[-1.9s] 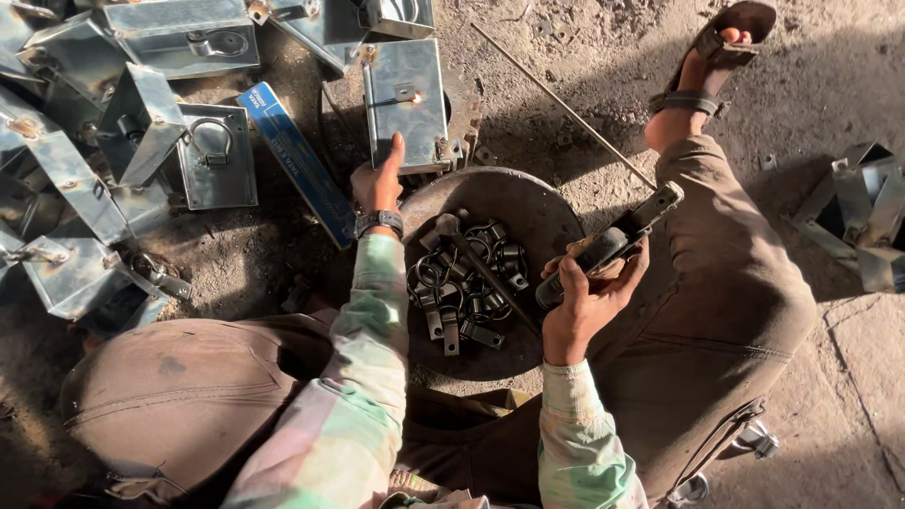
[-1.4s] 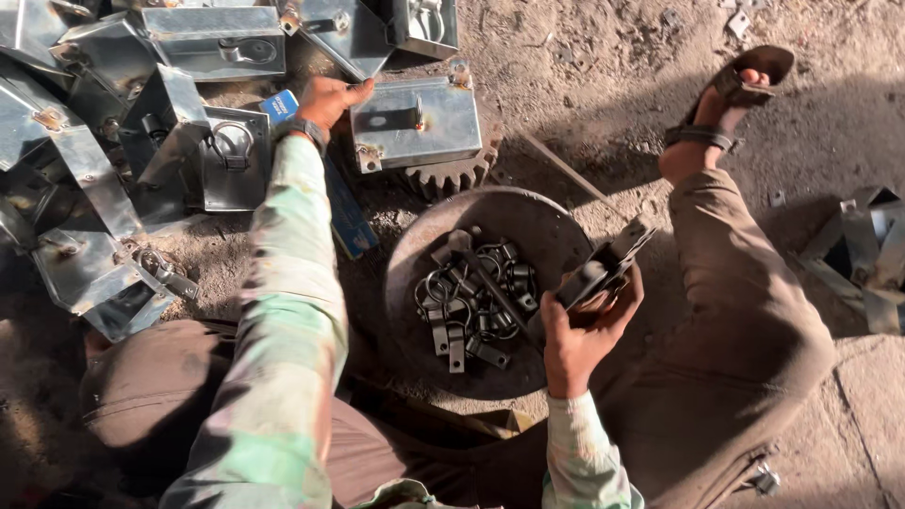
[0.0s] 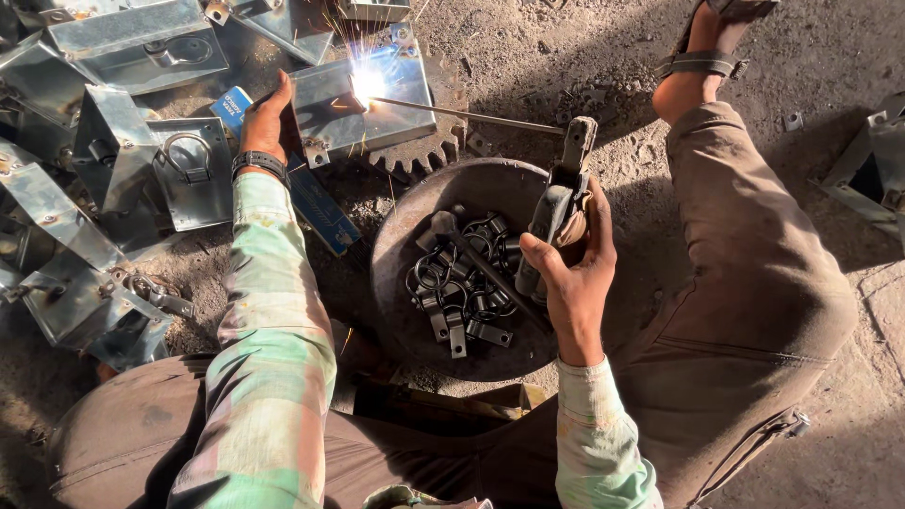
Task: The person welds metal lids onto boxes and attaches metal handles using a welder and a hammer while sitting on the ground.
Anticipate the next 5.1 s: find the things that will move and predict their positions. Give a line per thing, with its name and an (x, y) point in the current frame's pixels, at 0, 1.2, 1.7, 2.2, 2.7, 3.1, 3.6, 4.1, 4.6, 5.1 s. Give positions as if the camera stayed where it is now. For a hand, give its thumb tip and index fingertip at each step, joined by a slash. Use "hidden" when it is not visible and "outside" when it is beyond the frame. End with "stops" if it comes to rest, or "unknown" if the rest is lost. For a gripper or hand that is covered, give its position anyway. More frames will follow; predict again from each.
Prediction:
welding electrode holder with rod: (560, 205) (607, 231) (568, 274) (522, 276) (496, 272) (476, 274) (500, 281) (490, 274) (484, 273) (556, 274)
galvanized metal box: (362, 103) (362, 102) (365, 103) (376, 84) (368, 79) (366, 77) (373, 80) (393, 76) (381, 88) (380, 83)
left hand: (283, 75)/(295, 80) (285, 73)/(294, 78) (280, 64)/(282, 62) (309, 27)/(307, 41) (308, 19)/(305, 34) (307, 22)/(305, 32) (311, 29)/(309, 33) (331, 31)/(308, 32) (325, 40)/(320, 44) (310, 43)/(310, 50)
right hand: (525, 237)/(584, 175) (538, 275)/(634, 227) (506, 305)/(594, 266) (478, 307)/(548, 252) (461, 305)/(517, 248) (439, 309)/(491, 253) (456, 309)/(522, 260) (453, 307)/(511, 248) (452, 307)/(504, 250) (491, 297)/(596, 268)

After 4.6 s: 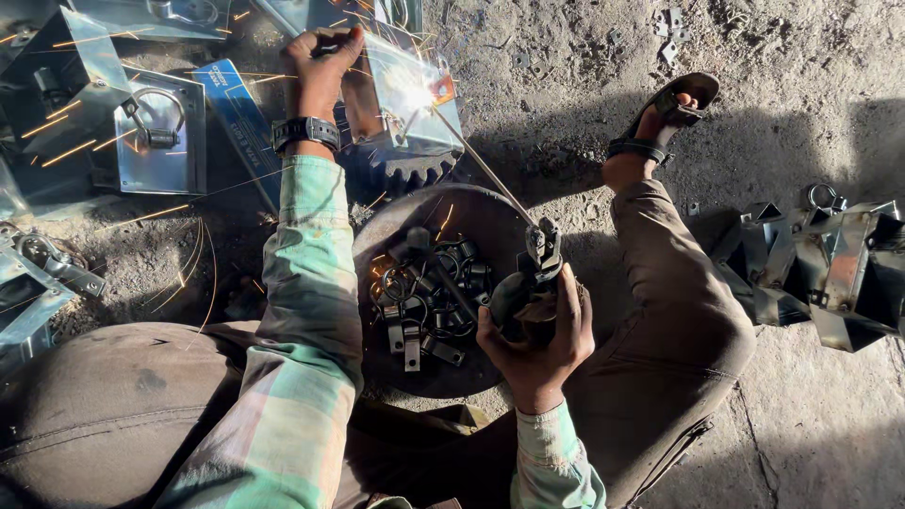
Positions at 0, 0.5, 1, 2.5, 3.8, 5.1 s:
welding electrode holder with rod: (529, 283) (597, 291) (666, 287) (601, 178) stops
galvanized metal box: (400, 96) (402, 91) (426, 95) hidden hidden hidden
galvanized metal box: hidden hidden hidden (627, 390) (448, 90) (447, 99)
left hand: (361, 35)/(351, 37) (347, 34)/(341, 39) outside (320, 139)/(310, 134) (333, 115)/(325, 113) (512, 143)/(539, 129)
right hand: (491, 311)/(564, 265) (530, 305)/(634, 290) (616, 294)/(707, 282) (618, 412)/(633, 402) (422, 130)/(436, 100) (557, 147)/(555, 127)

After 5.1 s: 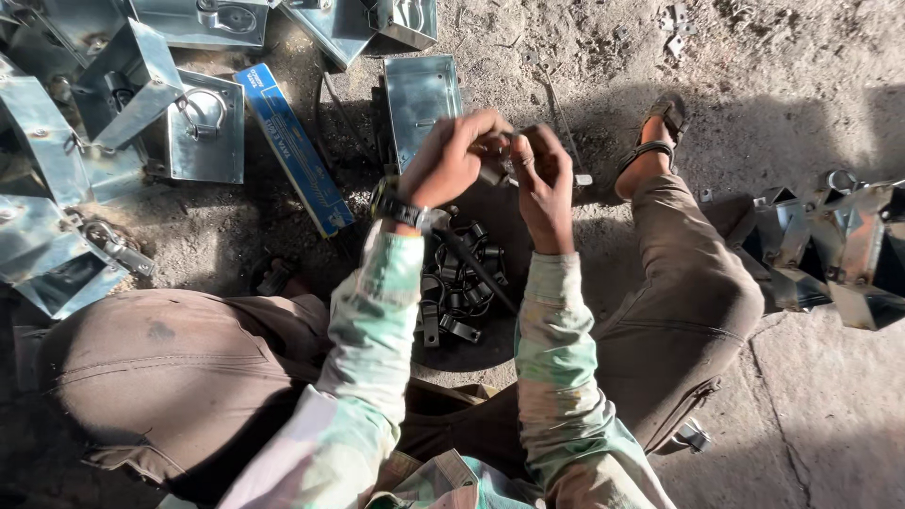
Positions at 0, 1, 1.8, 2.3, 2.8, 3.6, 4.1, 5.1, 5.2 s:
galvanized metal box: (423, 107) (423, 107) (423, 107) (426, 89) (424, 94) (425, 87) (428, 103) stops
metal ring handle with strap: (501, 163) (439, 72) (427, 77) (423, 86) (433, 105) (433, 98) (436, 105) (431, 122) (428, 118)
ball-peen hammer: (474, 264) (474, 264) (460, 241) (463, 258) (526, 155) (454, 38) (465, 79) (503, 5) outside
left hand: (479, 140)/(502, 126) (460, 26)/(455, 33) (433, 31)/(429, 36) (440, 115)/(437, 119) (450, 138)/(448, 124) (447, 132)/(442, 138) (446, 134)/(442, 136) (456, 149)/(437, 145) (464, 170)/(433, 150)
right hand: (517, 141)/(518, 124) (466, 168)/(490, 146) (461, 265)/(481, 248) (452, 257)/(455, 263) (515, 203)/(529, 181) (478, 119)/(487, 98) (488, 134)/(498, 115) (514, 101)/(520, 84) (535, 95)/(536, 78)

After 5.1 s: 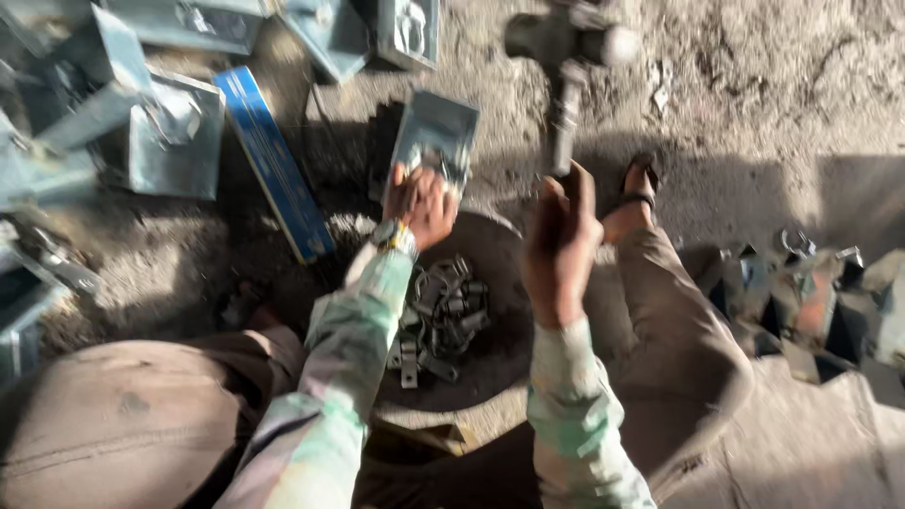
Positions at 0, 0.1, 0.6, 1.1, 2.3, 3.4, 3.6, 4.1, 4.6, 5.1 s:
welding electrode holder with rod: (566, 226) (566, 226) (566, 226) (566, 226) (556, 236) (587, 303) (579, 298) (578, 292) stops
galvanized metal box: (433, 148) (435, 145) (416, 74) (418, 107) (414, 151) (435, 134) stops
metal ring handle with strap: (434, 163) (430, 158) (434, 140) (439, 139) (409, 141) (430, 121) stops
ball-peen hammer: (564, 106) (609, 112) (651, 192) (509, 198) (443, 310) stops
left hand: (458, 194)/(437, 186) (464, 217)/(432, 190) (416, 117)/(408, 83) (442, 90)/(416, 47) (405, 156)/(401, 129) (424, 112)/(426, 111) stops
right hand: (547, 187)/(554, 168) (576, 192)/(575, 169) (617, 242)/(606, 219) (505, 230)/(506, 227) (573, 221)/(564, 225) (527, 316)/(590, 290) (519, 315)/(578, 287) (519, 311)/(574, 282) stops

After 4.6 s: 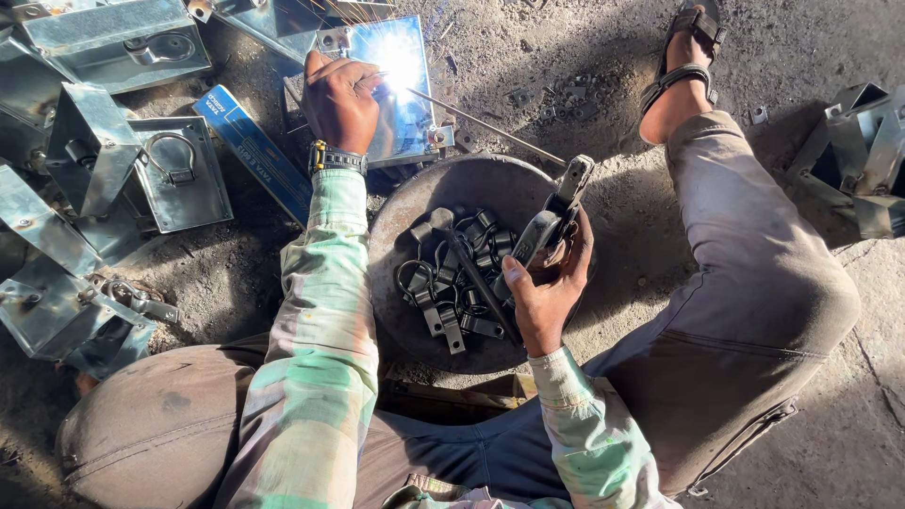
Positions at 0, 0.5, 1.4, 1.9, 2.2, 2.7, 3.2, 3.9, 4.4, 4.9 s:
welding electrode holder with rod: (549, 223) (550, 220) (580, 232) (597, 230) (605, 232) (605, 246) (523, 222) (507, 212) (538, 190) (541, 187)
galvanized metal box: (387, 91) (387, 90) (389, 93) (388, 92) (386, 88) (362, 101) (372, 97) (363, 99) stops
metal ring handle with strap: (382, 81) (381, 80) (382, 84) (383, 83) (382, 73) (391, 110) (369, 87) (364, 83) stops
left hand: (375, 73)/(374, 74) (375, 76)/(372, 72) (368, 73)/(368, 72) (361, 86)/(327, 73) (364, 129)/(343, 145) (308, 64)/(292, 48) (293, 68)/(299, 68) (283, 71)/(285, 76) stops
right hand: (510, 260)/(573, 208) (510, 258)/(573, 205) (540, 251)/(615, 211) (559, 244)/(630, 209) (560, 242)/(631, 210) (561, 255)/(635, 216) (486, 268)/(553, 199) (478, 261)/(536, 181) (506, 233)/(558, 175) (507, 234)/(557, 173)

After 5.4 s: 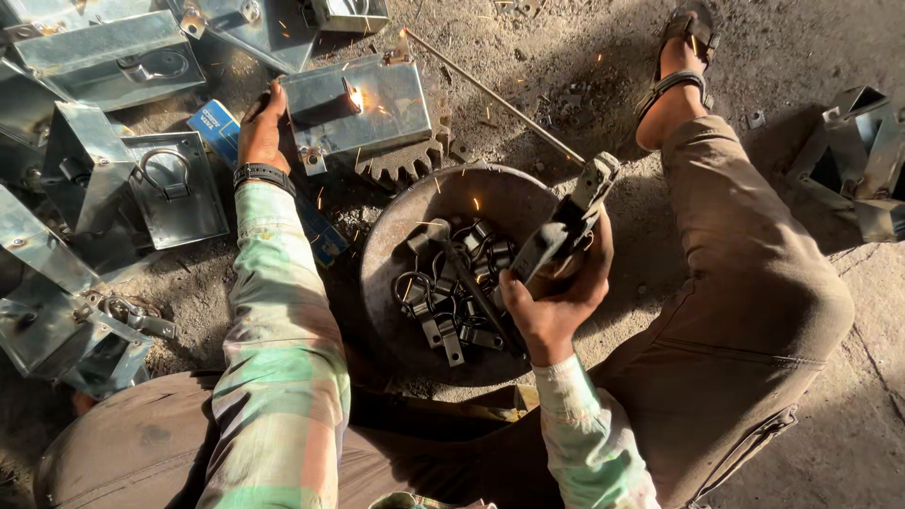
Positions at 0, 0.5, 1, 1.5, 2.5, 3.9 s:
welding electrode holder with rod: (566, 226) (522, 264) (488, 246) (486, 242) (483, 247) (491, 251)
galvanized metal box: (355, 109) (375, 76) stops
metal ring handle with strap: (349, 96) (393, 69) hidden hidden hidden (404, 60)
left hand: (279, 83)/(286, 84) (308, 25)/(303, 15) (322, 28)/(318, 22) stops
right hand: (508, 272)/(593, 210) (483, 295)/(555, 229) (461, 280)/(516, 209) (459, 280)/(516, 204) (454, 281)/(511, 212) (465, 280)/(524, 217)

